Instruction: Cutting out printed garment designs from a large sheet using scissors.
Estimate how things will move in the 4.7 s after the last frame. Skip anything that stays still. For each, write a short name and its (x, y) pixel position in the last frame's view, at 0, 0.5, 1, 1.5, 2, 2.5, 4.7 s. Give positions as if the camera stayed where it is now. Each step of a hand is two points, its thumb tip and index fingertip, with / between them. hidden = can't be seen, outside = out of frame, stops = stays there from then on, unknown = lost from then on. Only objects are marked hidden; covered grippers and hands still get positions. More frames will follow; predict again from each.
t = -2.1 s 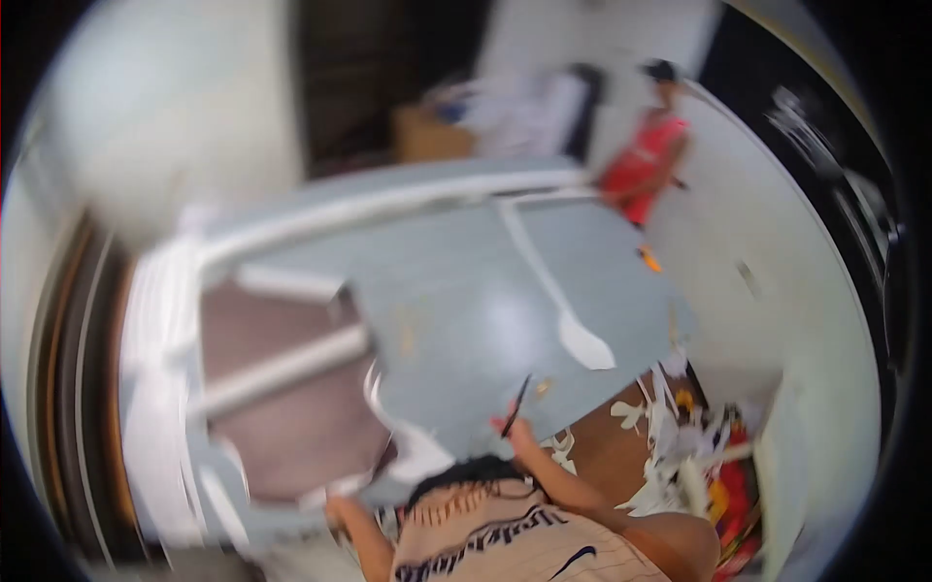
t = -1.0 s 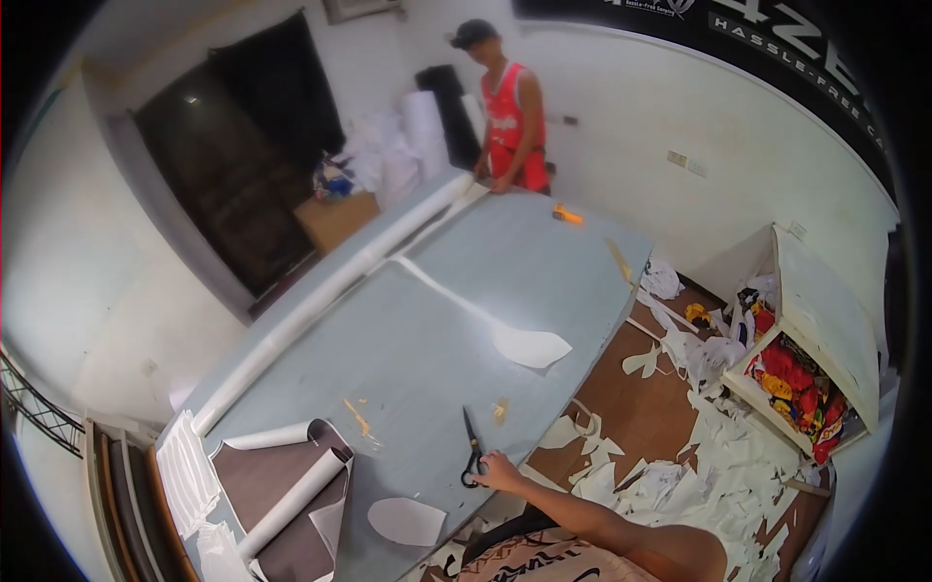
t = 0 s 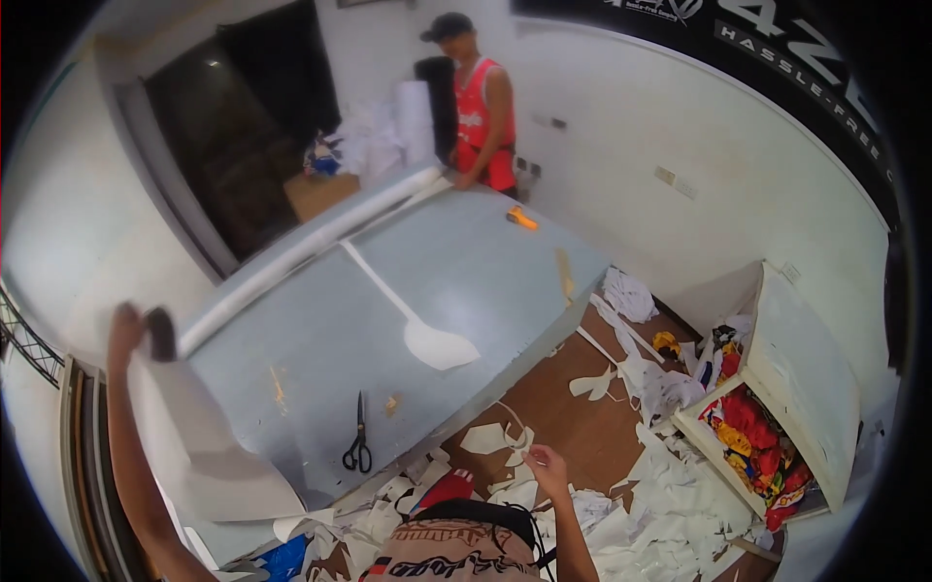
cut-out brown printed shirt panel: (197, 444) (383, 228) (618, 239) (718, 291) (751, 313) (771, 274) (849, 287)
left hand: (139, 316)/(136, 318) (534, 134)/(526, 121) (771, 201)/(773, 189) (827, 242)/(828, 236) (829, 237)/(830, 232) (835, 198)/(836, 191) (810, 200)/(807, 190)
right hand: (525, 458)/(530, 451) (628, 436)/(634, 432) (744, 311)/(767, 289) (839, 260)/(844, 236) (842, 267)/(842, 257) (853, 255)/(852, 247) unknown

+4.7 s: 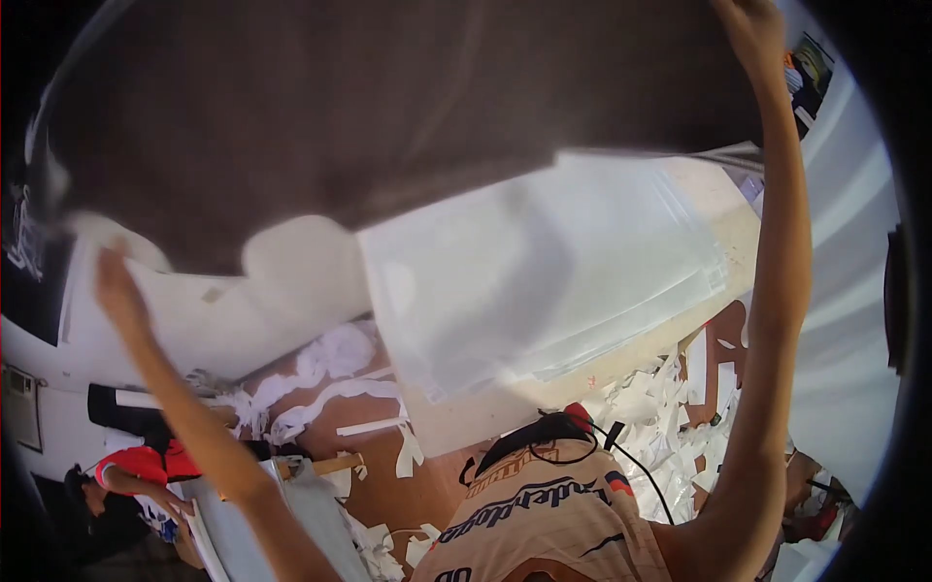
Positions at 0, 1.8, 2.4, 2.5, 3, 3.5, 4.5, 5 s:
cut-out brown printed shirt panel: (408, 102) (503, 256) (495, 270) (495, 270) (495, 270) (495, 270) (501, 244) (479, 272)
right hand: outside (486, 273)/(484, 242) (493, 207)/(495, 182) (449, 227)/(441, 201) (528, 163)/(540, 144) (586, 228)/(603, 209) (427, 316)/(445, 318) (461, 349)/(482, 320)

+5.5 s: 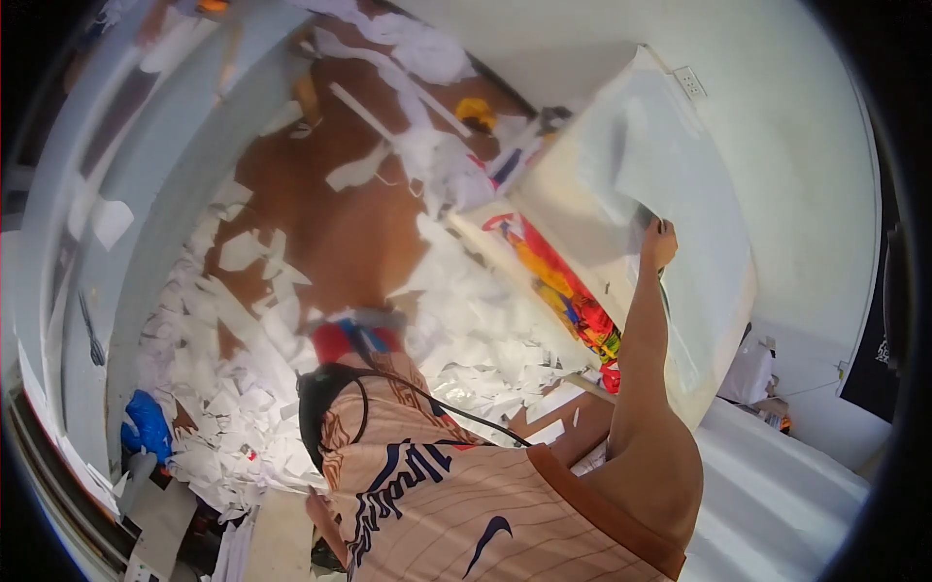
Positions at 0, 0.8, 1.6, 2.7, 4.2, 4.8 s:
black tailor scissors: (92, 333) (92, 333) (92, 333) (84, 450) (118, 513) (103, 523)
cut-out brown printed shirt panel: (670, 218) (627, 185) hidden hidden hidden hidden
large rolled printed paper sheet: (70, 218) (70, 218) (70, 218) (70, 218) (23, 368) (55, 343)
left hand: (310, 483)/(322, 489) (293, 483)/(299, 484) (161, 503)/(165, 502) (62, 456)/(65, 461) (89, 517)/(92, 516) (87, 521)/(88, 518)
right hand: (656, 217)/(663, 219) (538, 179)/(572, 162) (58, 439)/(54, 431) unknown

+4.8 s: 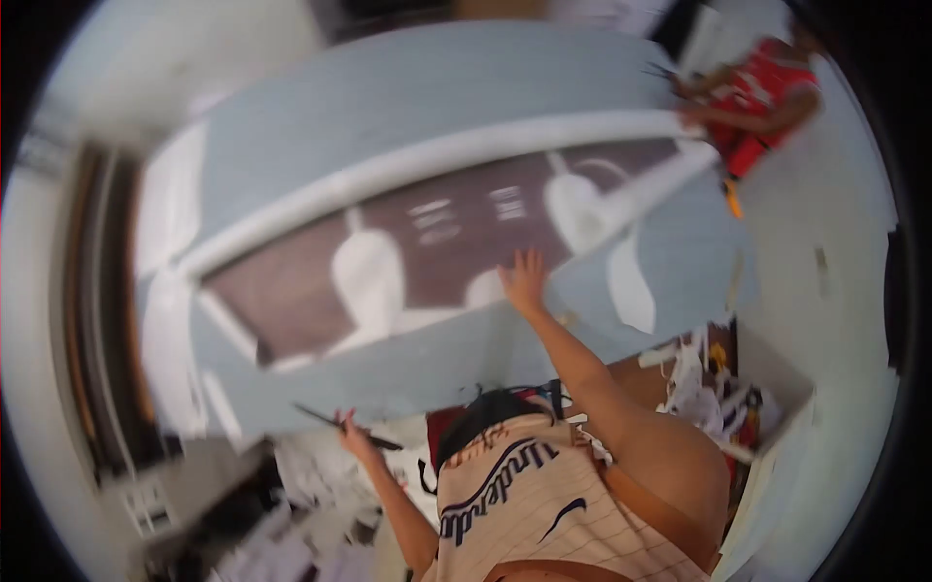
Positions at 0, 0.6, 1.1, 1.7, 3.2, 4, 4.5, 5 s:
black tailor scissors: (348, 428) (313, 359) (316, 365) hidden (305, 371) (297, 375) (293, 385) (286, 378)
large rolled printed paper sheet: (451, 233) (480, 217) (513, 198) (516, 195) (495, 202) (482, 185) (448, 197) (347, 169)
left hand: (348, 415)/(341, 408) (321, 350)/(307, 347) (324, 351)/(318, 352) (333, 331)/(333, 333) (297, 358)/(295, 359) (288, 364)/(279, 364) (285, 373)/(281, 376) (290, 371)/(285, 377)
right hand: (502, 273)/(521, 253) (616, 278)/(645, 270) (643, 297)/(658, 307) (649, 278)/(655, 289) (677, 329)/(680, 335) (676, 303)/(684, 309) (417, 136)/(421, 137) (353, 83)/(355, 92)

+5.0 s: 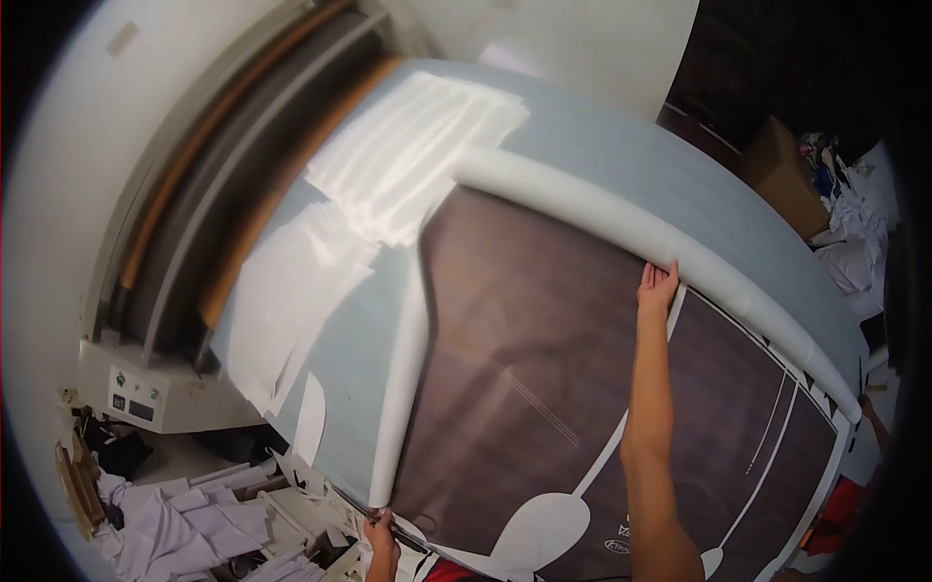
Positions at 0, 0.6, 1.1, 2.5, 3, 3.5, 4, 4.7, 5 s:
black tailor scissors: (382, 519) (380, 519) hidden outside outside outside outside outside outside
large rolled printed paper sheet: (612, 393) (594, 322) (639, 343) outside stops
left hand: (389, 511)/(380, 512) (388, 512)/(381, 509) (388, 507)/(381, 500) outside outside outside outside outside outside
right hand: (677, 259)/(664, 259) (666, 197)/(662, 204) (650, 190)/(658, 190) outside outside outside outside outside outside

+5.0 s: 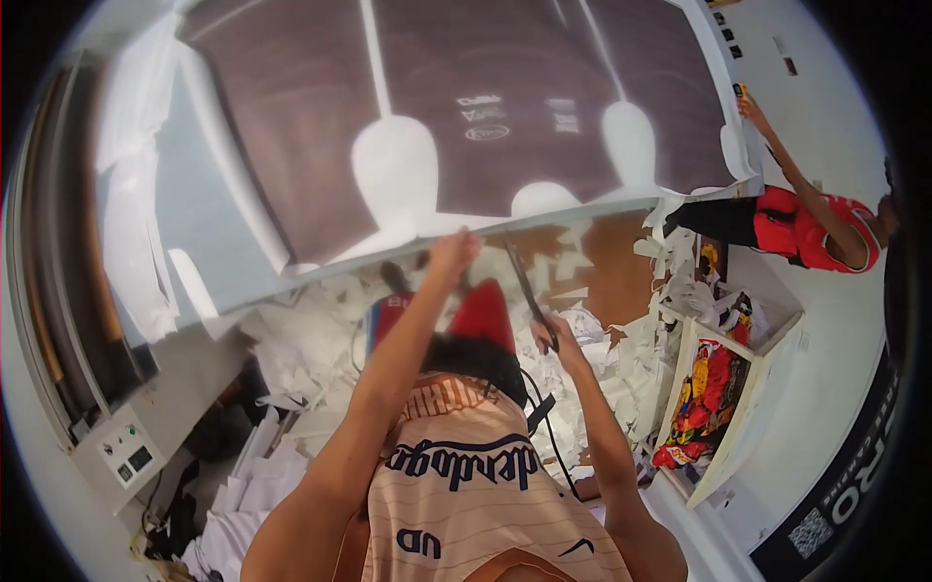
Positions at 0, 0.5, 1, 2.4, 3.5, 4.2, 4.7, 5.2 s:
black tailor scissors: (533, 303) (563, 241) (558, 228) (487, 210) (422, 213) (366, 247) (432, 232) (348, 293)
large rolled printed paper sheet: (473, 95) (515, 88) (527, 87) (492, 92) (399, 108) (377, 105) (342, 114) (269, 160)
left hand: (466, 228)/(465, 235) (496, 222)/(499, 227) (496, 223)/(500, 226) (490, 235)/(494, 236) (402, 246)/(408, 246) (413, 260)/(416, 259) (289, 274)/(278, 262) (221, 298)/(215, 295)
right hand: (533, 323)/(541, 335) (577, 261)/(590, 262) (574, 245)/(588, 234) (501, 221)/(517, 209) (449, 219)/(460, 201) (383, 257)/(398, 236) (451, 252)/(466, 239) (358, 311)/(373, 300)

